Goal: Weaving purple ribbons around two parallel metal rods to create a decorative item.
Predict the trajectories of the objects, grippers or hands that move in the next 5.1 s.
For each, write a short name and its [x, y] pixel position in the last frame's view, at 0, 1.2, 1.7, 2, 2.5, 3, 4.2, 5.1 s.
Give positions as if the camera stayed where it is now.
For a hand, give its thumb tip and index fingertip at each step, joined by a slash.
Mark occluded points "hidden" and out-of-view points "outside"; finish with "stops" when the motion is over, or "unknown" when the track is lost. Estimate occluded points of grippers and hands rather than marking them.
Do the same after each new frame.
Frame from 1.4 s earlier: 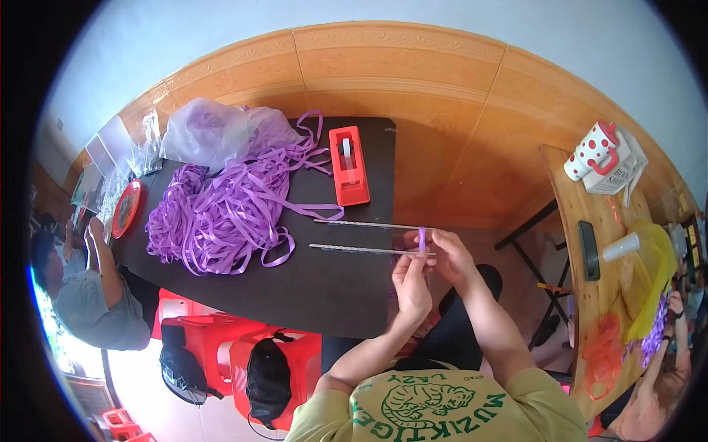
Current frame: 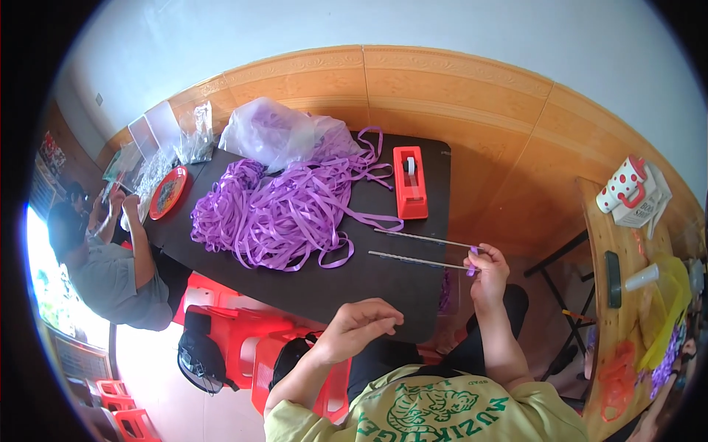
long purple ribbon strip: [336, 253] [336, 253] [339, 247] [366, 271] [445, 320] [501, 293] [490, 274] [467, 257]
left hand: [391, 323]/[403, 320] [399, 318]/[407, 314] [346, 267]/[342, 261] [408, 320]/[410, 314] [426, 336]/[440, 303] [451, 304]/[455, 301] [482, 285]/[485, 278] [466, 273]/[465, 268]
right hand: [473, 253]/[482, 244] [481, 252]/[482, 249] [447, 282]/[444, 278] [415, 311]/[401, 293] [464, 341]/[462, 334] [550, 286]/[552, 277] [495, 258]/[492, 254] [469, 246]/[467, 241]

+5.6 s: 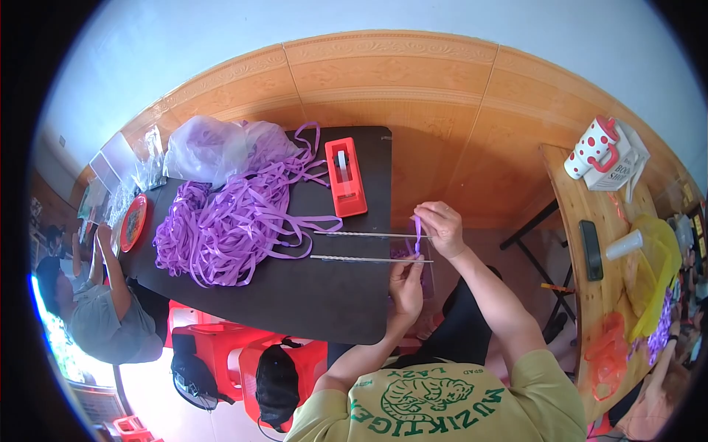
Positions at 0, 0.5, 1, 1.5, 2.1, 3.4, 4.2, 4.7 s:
long purple ribbon strip: [418, 235] [418, 247] [418, 257] [416, 251] [414, 253] [411, 258] [414, 260] [419, 258]
left hand: [420, 260]/[419, 256] [419, 254]/[408, 240] [421, 254]/[420, 249] [420, 253]/[419, 249] [417, 254]/[419, 251] [406, 283]/[406, 275] [409, 294]/[409, 292] [410, 288]/[409, 286]
right hand: [420, 216]/[420, 212] [418, 269]/[416, 264] [413, 300]/[413, 296] [430, 270]/[427, 262] [413, 277]/[412, 273] [411, 298]/[407, 296] [416, 302]/[413, 300] [422, 296]/[416, 293]

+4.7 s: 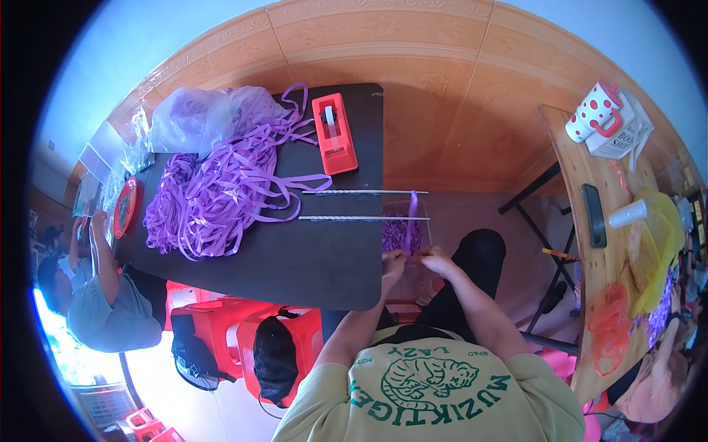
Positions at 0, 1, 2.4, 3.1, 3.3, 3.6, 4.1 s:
long purple ribbon strip: [413, 222] [407, 219] [410, 223] [415, 222] [410, 216] [409, 222] [409, 248]
left hand: [404, 253]/[403, 251] [400, 253]/[402, 253] [402, 246]/[401, 245] [406, 253]/[408, 251] [401, 254]/[402, 253] [402, 255]/[398, 257] [410, 312]/[410, 308]
right hand: [417, 261]/[411, 258] [403, 249]/[405, 248] [420, 261]/[413, 253] [410, 254]/[411, 251] [405, 241]/[406, 239] [409, 218]/[407, 214] [408, 236]/[408, 237]

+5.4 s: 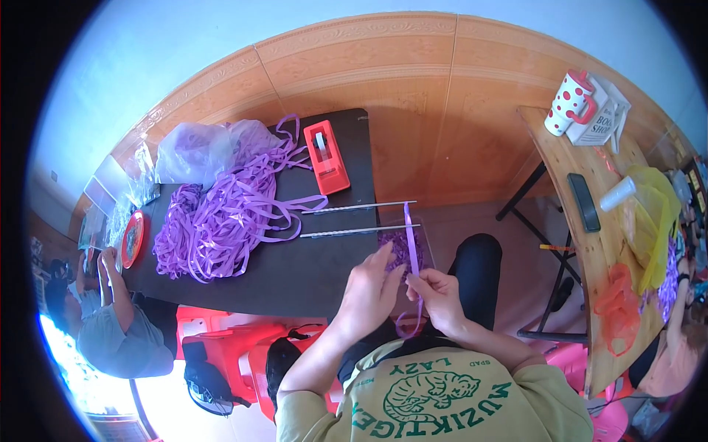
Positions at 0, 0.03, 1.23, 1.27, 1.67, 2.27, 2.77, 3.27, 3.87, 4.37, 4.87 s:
long purple ribbon strip: [413, 252] [411, 252] [414, 233] [415, 230] [404, 168] [411, 208] [410, 219] [410, 230] [411, 244] stops
left hand: [397, 273]/[392, 247] [401, 268]/[393, 241] [376, 218]/[377, 213] [371, 207]/[371, 202] [388, 208]/[388, 203] [415, 249]/[407, 235] [408, 223]/[409, 209] [413, 261]/[419, 259] [414, 293]/[420, 292] stops
right hand: [412, 278]/[408, 285] [412, 280]/[409, 288] [419, 239]/[414, 230] [419, 231]/[415, 223] [398, 148]/[401, 154] [405, 187]/[409, 189] [408, 225]/[404, 226] [425, 245]/[419, 235] [422, 279]/[411, 263] [426, 278]/[418, 267] [414, 270]/[418, 266]

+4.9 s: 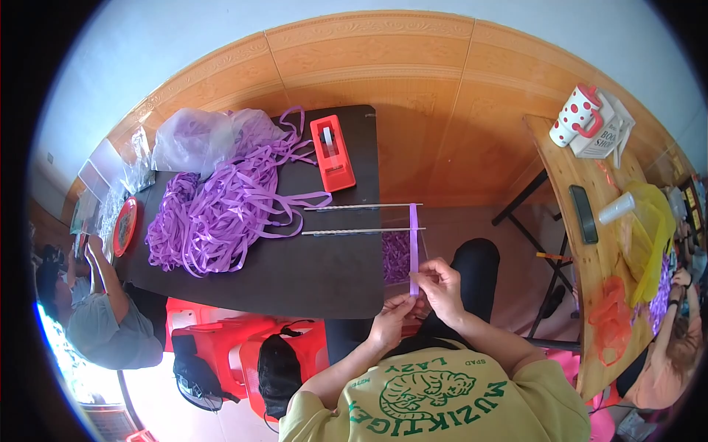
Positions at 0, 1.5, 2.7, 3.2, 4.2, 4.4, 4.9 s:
long purple ribbon strip: [414, 246] [416, 238] [416, 244] [417, 238] [416, 213] [415, 222] [414, 219]
left hand: [411, 299]/[419, 298] [423, 284]/[429, 283] [410, 293]/[419, 298] [417, 261]/[421, 254] [414, 211]/[408, 192] [416, 215]/[416, 202] [416, 233]/[419, 225]
right hand: [416, 273]/[421, 269] [427, 264]/[417, 251] [425, 291]/[417, 273] [426, 276]/[418, 260] [414, 189]/[415, 193] [418, 204]/[414, 208] [437, 239]/[434, 240]

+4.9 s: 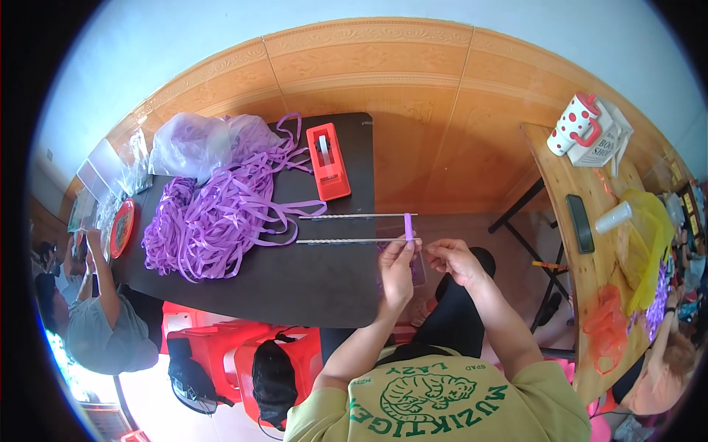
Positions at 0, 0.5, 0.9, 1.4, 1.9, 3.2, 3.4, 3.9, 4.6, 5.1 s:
piece of clear tape: hidden hidden hidden [326, 158] [336, 168] [340, 170] [335, 173] [335, 179] [341, 186] [410, 213]
left hand: [410, 242]/[413, 235] [402, 245]/[409, 238] [404, 246]/[412, 238] [409, 246]/[417, 239] [409, 250]/[420, 241] [413, 249]/[418, 244] [411, 250]/[418, 243] [403, 250]/[416, 243] [410, 249]/[417, 241] [387, 234]/[408, 243]
right hand: [432, 248]/[429, 249] [445, 243]/[442, 243] [357, 170]/[356, 172] [328, 160]/[328, 165] [339, 173]/[341, 175] [348, 179]/[348, 183] [341, 181]/[342, 185] [337, 183]/[340, 189] [351, 191]/[352, 196] [418, 223]/[420, 228]

